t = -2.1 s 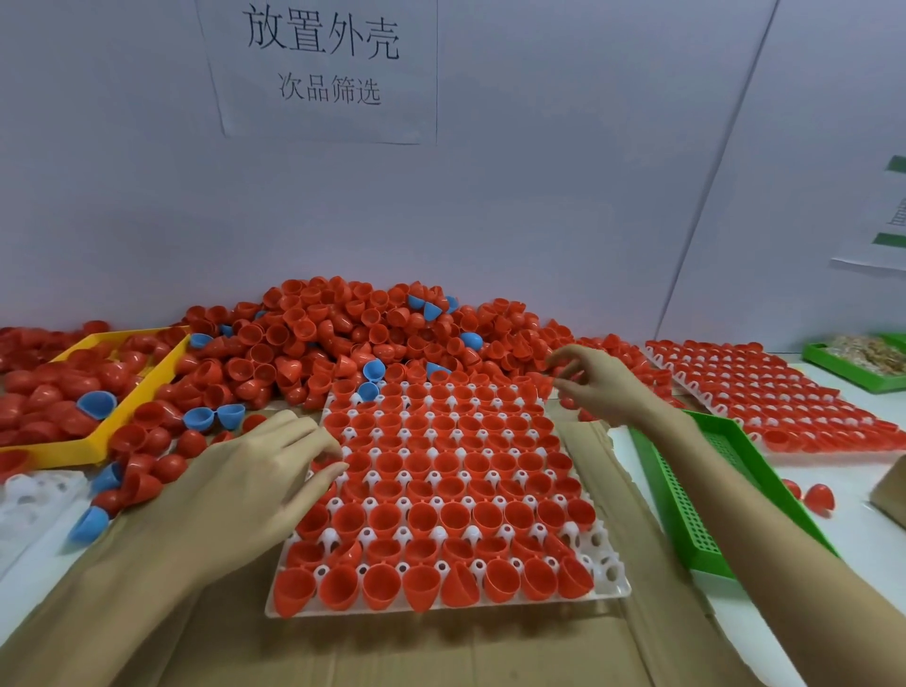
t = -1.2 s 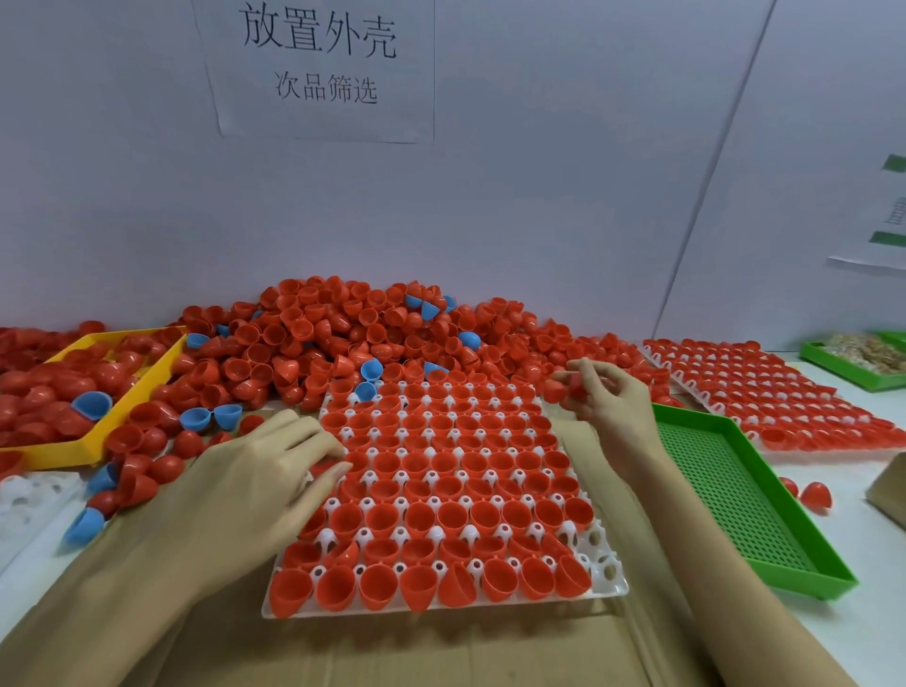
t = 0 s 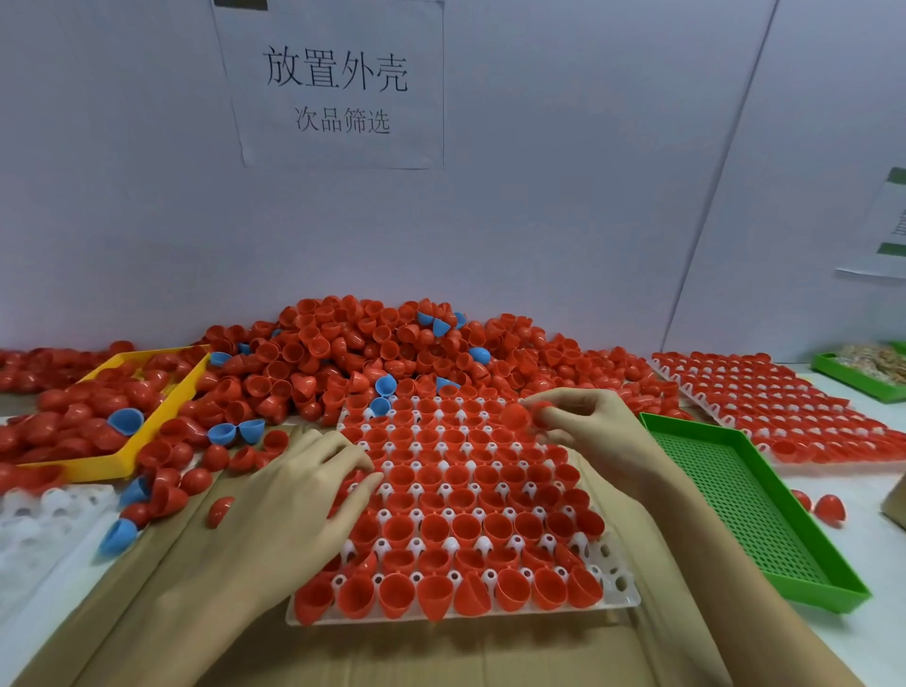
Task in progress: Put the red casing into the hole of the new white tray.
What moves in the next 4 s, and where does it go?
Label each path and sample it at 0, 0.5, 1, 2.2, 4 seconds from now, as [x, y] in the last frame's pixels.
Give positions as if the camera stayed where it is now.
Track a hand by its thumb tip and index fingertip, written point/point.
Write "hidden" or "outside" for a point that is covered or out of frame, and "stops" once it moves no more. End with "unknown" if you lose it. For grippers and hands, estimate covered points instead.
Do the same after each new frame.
white tray full of red casings: [453, 489] [453, 489] [453, 489] [453, 489] [478, 517]
small bunch of red casings: [525, 416] [560, 390] [623, 534] [616, 573] hidden
left hand: [373, 482]/[371, 480] [362, 493]/[358, 485] [367, 478]/[365, 464] [352, 479]/[342, 459] [363, 492]/[349, 519]
right hand: [534, 413]/[521, 407] [560, 407]/[545, 371] [614, 552]/[600, 522] [597, 557]/[603, 557] [673, 535]/[647, 546]

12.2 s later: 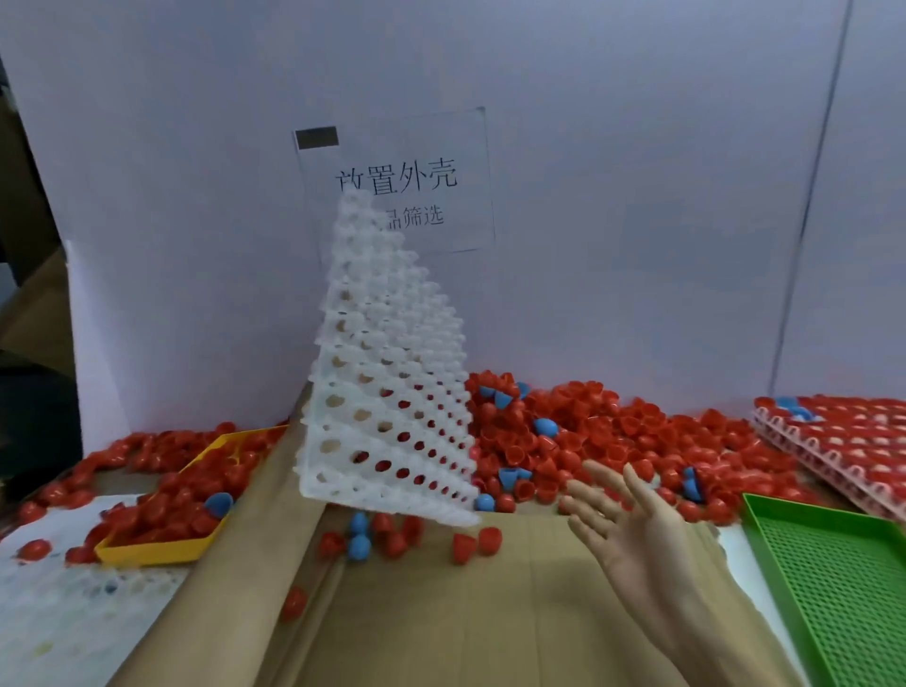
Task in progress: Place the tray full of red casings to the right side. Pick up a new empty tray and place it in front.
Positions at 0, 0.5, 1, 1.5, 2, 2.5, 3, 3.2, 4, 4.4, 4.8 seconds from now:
empty white tray: hidden hidden [579, 633] [562, 641] [508, 610] [504, 596] [502, 600] [497, 606] stops
red casing: hidden hidden hidden hidden hidden hidden hidden hidden [444, 494] [403, 512] [384, 474]

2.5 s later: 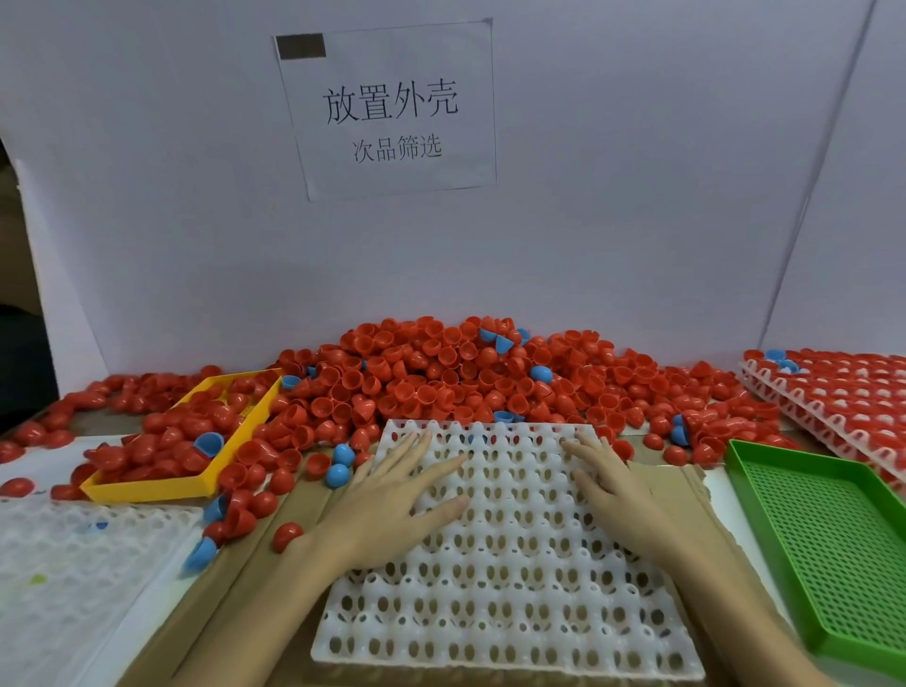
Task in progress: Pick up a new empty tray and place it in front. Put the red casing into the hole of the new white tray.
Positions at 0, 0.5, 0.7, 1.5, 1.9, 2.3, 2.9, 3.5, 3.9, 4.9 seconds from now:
empty white tray: [498, 531] [498, 533] [497, 540] [494, 539] [492, 536] [490, 541] [496, 539] [496, 541] [499, 534] [509, 553]
red casing: hidden hidden hidden [443, 434] [401, 451] [380, 416] hidden hidden hidden hidden
left hand: [464, 499]/[468, 450] [431, 472]/[430, 440] [414, 461]/[425, 456] [417, 448]/[415, 422] [403, 462]/[405, 461] [379, 436]/[379, 434] [402, 435]/[391, 447] [393, 427]/[395, 437] [393, 422]/[396, 429] [407, 446]/[405, 421]
right hand: [576, 470]/[562, 437] [573, 468]/[560, 437] [548, 440]/[529, 417] [454, 426]/[450, 411] [524, 462]/[510, 440] [555, 480]/[544, 450] [557, 480]/[542, 455] [559, 475]/[540, 455] [575, 467]/[544, 453] [583, 475]/[550, 461]

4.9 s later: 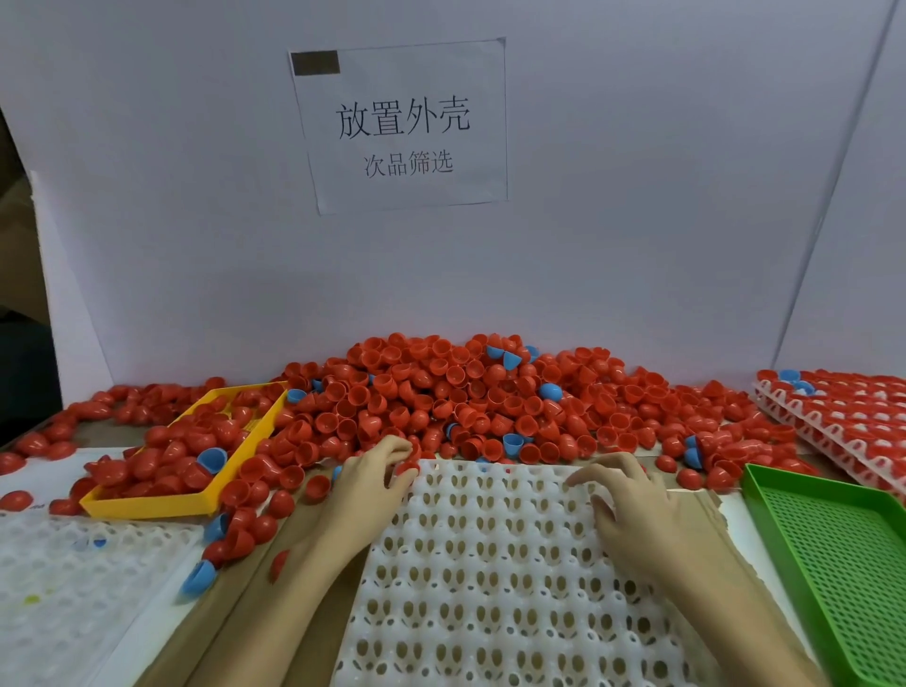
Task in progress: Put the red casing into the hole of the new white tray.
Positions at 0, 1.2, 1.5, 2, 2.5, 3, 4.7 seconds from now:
red casing: [406, 469] [426, 471] stops
red casing: hidden hidden [470, 419] [478, 520] [415, 483] [430, 464] [408, 470]
left hand: [413, 465]/[412, 438] [363, 470]/[375, 475] [364, 469]/[373, 472] [471, 509]/[497, 496] [425, 480]/[448, 453] [429, 455]/[439, 436] [400, 471]/[408, 461]
right hand: [595, 499]/[561, 484] [507, 447]/[444, 400] [482, 417]/[464, 412] [486, 506]/[471, 501] [584, 468]/[564, 460] [616, 459]/[600, 450] [601, 462]/[578, 445]

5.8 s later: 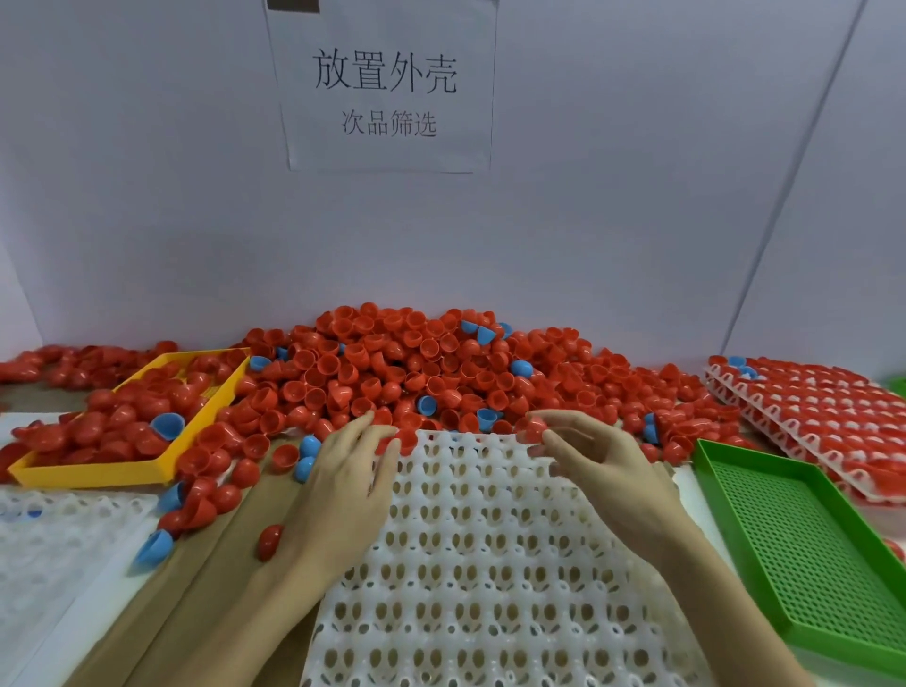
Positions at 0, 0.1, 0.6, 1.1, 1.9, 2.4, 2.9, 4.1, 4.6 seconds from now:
red casing: [531, 429] [528, 438] [321, 383] [187, 382] hidden hidden hidden hidden hidden
pair of red casings: hidden hidden hidden hidden hidden hidden hidden [450, 482] [416, 457]
pair of red casings: hidden hidden hidden hidden hidden hidden hidden [525, 448] [552, 385]
left hand: [391, 442]/[394, 423] [419, 448]/[427, 432] [327, 400]/[326, 372] [181, 407]/[166, 386] [282, 451]/[292, 420] unknown
right hand: [544, 434]/[530, 414] [539, 441]/[520, 423] [544, 458]/[520, 452] [536, 464]/[512, 473] [558, 449]/[530, 456] [560, 456]/[539, 469] [563, 451]/[542, 467] [537, 458]/[529, 424] [551, 386]/[537, 353]

